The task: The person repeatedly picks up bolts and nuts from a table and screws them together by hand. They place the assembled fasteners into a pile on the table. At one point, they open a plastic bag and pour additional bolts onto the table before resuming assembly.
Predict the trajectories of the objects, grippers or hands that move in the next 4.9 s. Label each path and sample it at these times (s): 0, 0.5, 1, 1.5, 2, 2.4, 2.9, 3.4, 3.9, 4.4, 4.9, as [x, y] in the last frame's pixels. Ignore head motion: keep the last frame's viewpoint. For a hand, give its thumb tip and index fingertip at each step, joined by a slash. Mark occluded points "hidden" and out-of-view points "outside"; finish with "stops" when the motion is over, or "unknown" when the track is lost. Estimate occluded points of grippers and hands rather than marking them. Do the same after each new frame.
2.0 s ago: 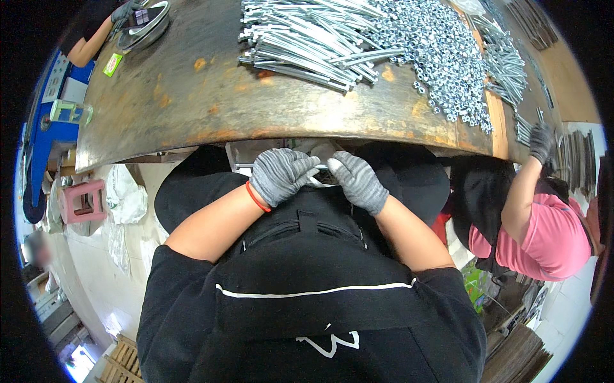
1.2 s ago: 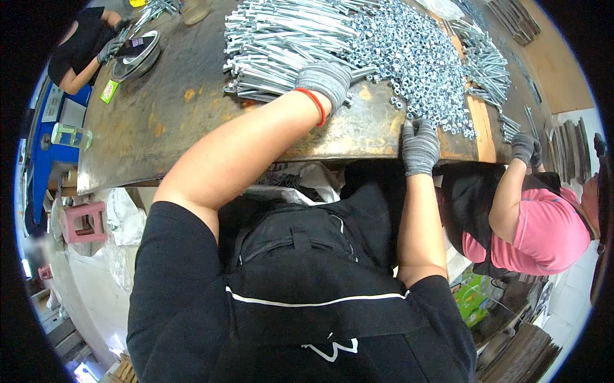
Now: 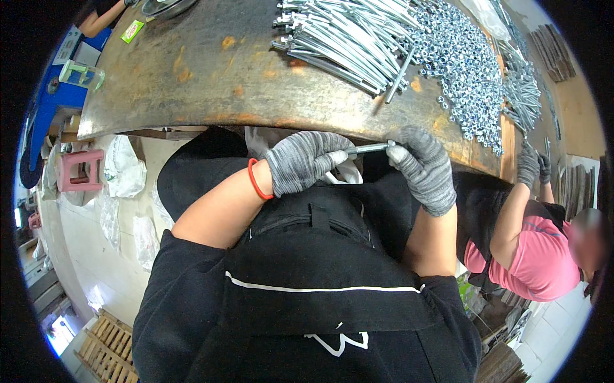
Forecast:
long steel bolt: [343, 151] [300, 108] [313, 146] hidden hidden hidden hidden hidden hidden hidden hidden
long steel bolt: [400, 75] [400, 75] [400, 75] [400, 75] [405, 69] [325, 17] [347, 146] [334, 163] [350, 175] [319, 170] [308, 163]
steel hex nut: [390, 146] [324, 80] [345, 157] hidden hidden hidden hidden hidden hidden hidden hidden
steel hex nut: hidden hidden hidden hidden hidden hidden [381, 142] [375, 159] [394, 168] [357, 167] hidden
left hand: [344, 160]/[352, 153] [299, 124]/[309, 119] [318, 149]/[319, 140] [326, 171]/[316, 170] [395, 90]/[381, 86] [355, 26]/[349, 18] [360, 153]/[363, 140] [357, 167]/[359, 162] [369, 174]/[372, 163] [346, 176]/[348, 168] [345, 175]/[341, 165]
right hand: [392, 149]/[390, 142] [352, 169]/[350, 134] [350, 171]/[353, 163] [435, 129]/[446, 122] [438, 107]/[443, 109] [450, 112]/[450, 109] [373, 150]/[373, 135] [377, 168]/[375, 151] [404, 141]/[373, 127] [357, 168]/[359, 160] [355, 176]/[355, 167]

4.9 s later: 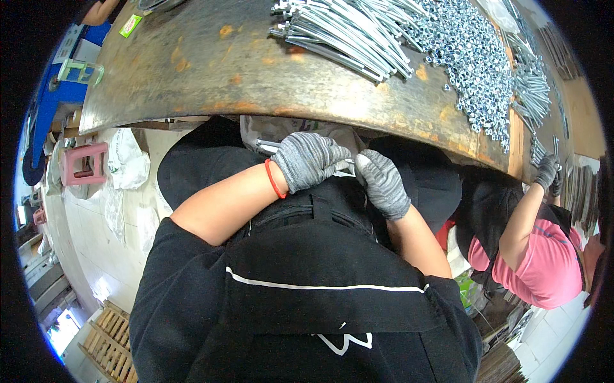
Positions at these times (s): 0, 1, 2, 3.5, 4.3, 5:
long steel bolt: hidden hidden [318, 98] [334, 151] [311, 157] hidden
steel hex nut: hidden hidden [398, 96] [392, 148] hidden hidden
left hand: [346, 166]/[342, 155] [328, 70]/[332, 54] [323, 100]/[321, 92] [364, 157]/[365, 150] [339, 170]/[337, 163] [351, 82]/[349, 69]
right hand: [357, 167]/[356, 157] [432, 90]/[442, 92] [392, 102]/[397, 95] [396, 137]/[387, 139] [353, 173]/[356, 169] [443, 96]/[457, 102]

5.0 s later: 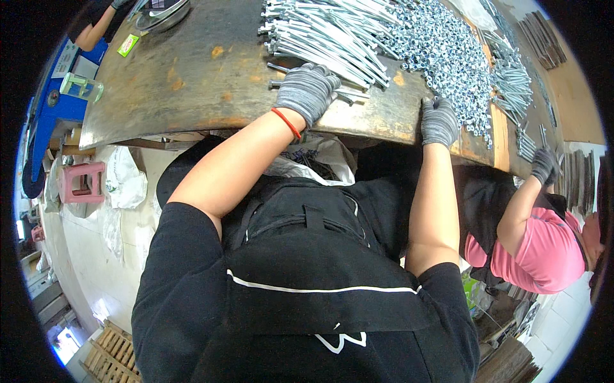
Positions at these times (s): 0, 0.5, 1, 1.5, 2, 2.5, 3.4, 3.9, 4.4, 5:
long steel bolt: [319, 90] [333, 132] [327, 150] [301, 161] hidden hidden hidden hidden hidden hidden
long steel bolt: [321, 82] [321, 82] [321, 82] [321, 82] [321, 82] [298, 93] [297, 132] [298, 159] [299, 157] [291, 148]
steel hex nut: hidden [382, 129] [378, 145] [346, 153] hidden hidden hidden hidden hidden hidden
steel hex nut: hidden hidden hidden hidden hidden hidden hidden [364, 147] [369, 130] [329, 152]
left hand: [335, 94]/[332, 82] [334, 136]/[336, 126] [340, 160]/[342, 153] [311, 164]/[315, 158] [315, 173]/[319, 165] [330, 110]/[311, 100] [313, 143]/[313, 131] [314, 162]/[320, 156] [323, 159]/[327, 151] [307, 158]/[303, 152]
right hand: [424, 100]/[439, 105] [384, 132]/[381, 125] [379, 133]/[373, 135] [344, 162]/[345, 150] [405, 136]/[409, 135] [428, 107]/[437, 101] [385, 121]/[383, 120] [363, 156]/[363, 139] [395, 128]/[347, 111] [352, 163]/[356, 155]

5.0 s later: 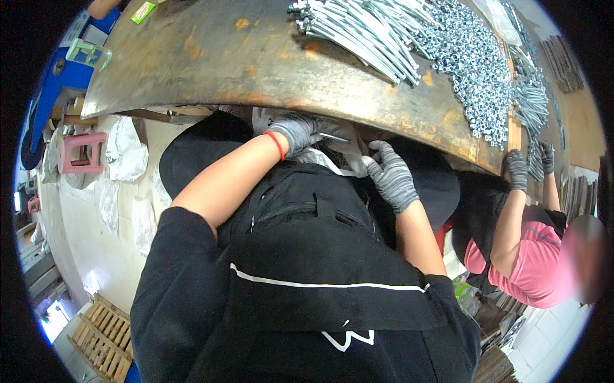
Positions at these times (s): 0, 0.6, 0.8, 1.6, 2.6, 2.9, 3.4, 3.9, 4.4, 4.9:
long steel bolt: hidden hidden [349, 57] [329, 114] [317, 98] [312, 131] hidden hidden hidden hidden
long steel bolt: hidden hidden hidden hidden hidden hidden hidden [361, 49] [349, 139] [348, 155]
steel hex nut: hidden hidden hidden [418, 98] [357, 63] [348, 140] hidden hidden hidden hidden
steel hex nut: hidden hidden hidden hidden hidden hidden hidden hidden [398, 138] [397, 155]
left hand: [321, 145]/[317, 137] [371, 67]/[373, 58] [370, 65]/[376, 57] [317, 143]/[324, 94] [322, 110]/[328, 105] [320, 136]/[315, 128] [381, 86]/[385, 73] [370, 57]/[376, 48] [368, 146]/[374, 143] [367, 158]/[372, 160]
right hand: [370, 155]/[374, 148] [445, 89]/[456, 87] [444, 91]/[451, 90] [417, 97]/[421, 95] [387, 156]/[382, 102] [382, 142]/[387, 133] [444, 97]/[453, 94] [452, 109]/[453, 103] [396, 147]/[399, 132] [391, 160]/[394, 149]

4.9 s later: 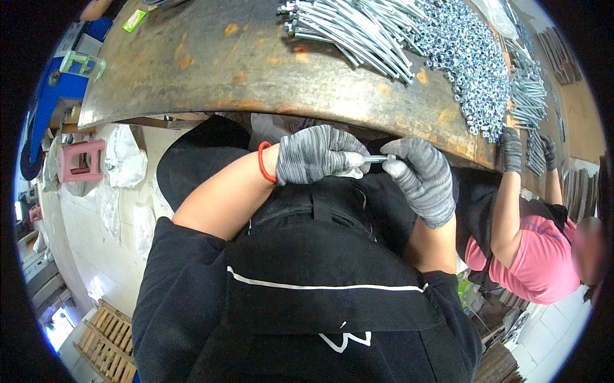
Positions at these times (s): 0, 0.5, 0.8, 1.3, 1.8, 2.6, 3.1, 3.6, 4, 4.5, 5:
long steel bolt: [341, 159] [319, 112] [318, 161] hidden hidden hidden hidden hidden hidden hidden hidden
long steel bolt: hidden hidden hidden hidden hidden [369, 59] [344, 87] [337, 144] [347, 158] [299, 136] hidden
steel hex nut: [390, 158] [350, 88] [363, 163] hidden hidden hidden hidden hidden hidden hidden hidden
steel hex nut: hidden hidden hidden hidden hidden hidden [405, 122] [390, 141] [402, 147] [335, 142] hidden
left hand: [360, 162]/[366, 164] [332, 111]/[340, 112] [345, 169]/[351, 161] [328, 130]/[322, 116] [309, 153]/[301, 151] [371, 64]/[363, 54] [344, 101]/[352, 79] [349, 152]/[354, 146] [361, 159]/[367, 149] [319, 148]/[312, 142] [394, 91]/[394, 74]
right hand: [385, 164]/[388, 152] [362, 179]/[364, 131] [365, 161]/[366, 156] [366, 155]/[366, 158] [445, 104]/[457, 97] [435, 114]/[439, 114] [406, 127]/[410, 120] [388, 148]/[388, 135] [431, 122]/[375, 113] [400, 142]/[392, 137] [451, 100]/[457, 101]

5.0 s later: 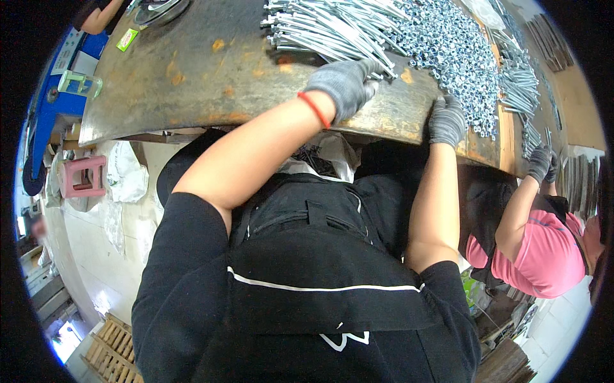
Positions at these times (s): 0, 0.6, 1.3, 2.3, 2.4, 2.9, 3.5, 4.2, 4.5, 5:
long steel bolt: hidden [351, 55] [322, 146] [311, 164] [312, 167] [313, 175] [303, 171] hidden hidden hidden
steel hex nut: hidden hidden [378, 129] [362, 148] [363, 157] [364, 171] hidden hidden hidden hidden
left hand: [378, 93]/[377, 76] [376, 79]/[371, 64] [319, 156]/[326, 147] [310, 171]/[316, 162] [311, 175]/[316, 165] [314, 179]/[318, 173] [305, 176]/[303, 169] [300, 164]/[302, 153] [345, 105]/[344, 93] [333, 66]/[331, 60]
right hand: [439, 97]/[446, 98] [447, 101]/[450, 97] [377, 135]/[376, 124] [362, 153]/[362, 141] [361, 154]/[364, 151] [360, 173]/[367, 167] [352, 176]/[360, 198] [362, 147]/[363, 162] [412, 70]/[424, 67] [409, 65]/[415, 59]

